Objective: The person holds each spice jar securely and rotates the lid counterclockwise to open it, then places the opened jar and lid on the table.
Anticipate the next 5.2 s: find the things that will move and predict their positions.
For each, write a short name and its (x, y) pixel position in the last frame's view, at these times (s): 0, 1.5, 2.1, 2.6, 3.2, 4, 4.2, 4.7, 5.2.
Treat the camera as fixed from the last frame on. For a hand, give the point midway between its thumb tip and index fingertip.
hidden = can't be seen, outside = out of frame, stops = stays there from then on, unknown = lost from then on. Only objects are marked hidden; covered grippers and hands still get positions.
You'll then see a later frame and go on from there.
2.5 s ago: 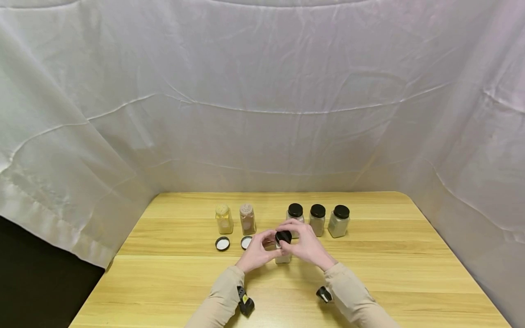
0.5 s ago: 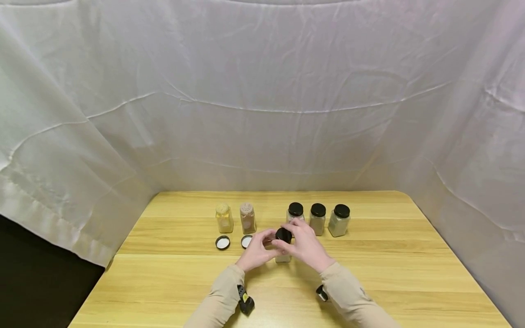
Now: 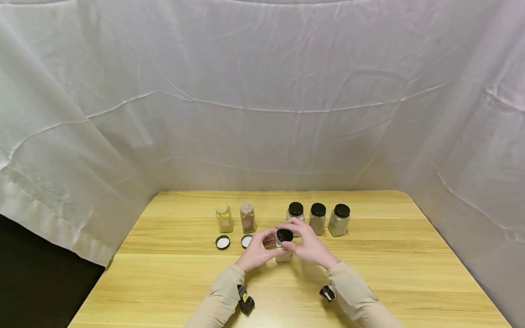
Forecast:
small glass jar of pale spice: (283, 250) (271, 226) (270, 220) stops
small black lid with white liner: (285, 235) (287, 244) (284, 246) (278, 245) (273, 242) stops
left hand: (287, 242) (268, 221) (266, 215) (262, 224) (257, 227) (254, 230) stops
right hand: (280, 235) (286, 242) (284, 243) (278, 243) (272, 242) (272, 240) (275, 234) (291, 210) (294, 209)

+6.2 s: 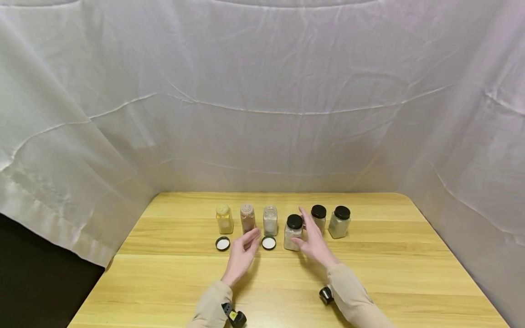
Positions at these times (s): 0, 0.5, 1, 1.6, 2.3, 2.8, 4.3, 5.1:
wide glass jar of pale spice: (294, 235) (291, 247) (290, 251) stops
wide black lid with white liner: (294, 221) (293, 233) stops
left hand: (261, 234) (278, 235) (293, 233) stops
right hand: (298, 223) (292, 240) (292, 245) stops

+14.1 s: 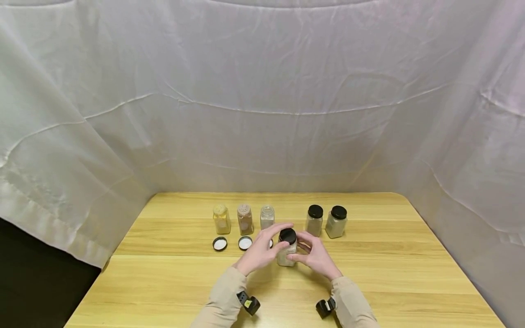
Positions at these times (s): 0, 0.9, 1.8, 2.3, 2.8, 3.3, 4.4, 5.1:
wide glass jar of pale spice: (287, 251) (287, 250) (287, 251) (287, 249) (290, 247) (292, 241) (290, 223) (290, 220)
wide black lid with white liner: (287, 235) (287, 236) (287, 235) (277, 230) (272, 236) (273, 245) (283, 248) (286, 246)
left hand: (293, 233) (293, 234) (296, 234) (287, 227) (280, 236) (280, 245) (287, 248) (289, 245)
right hand: (288, 245) (288, 245) (288, 245) (289, 244) (292, 242) (294, 235) (294, 216) (298, 215)

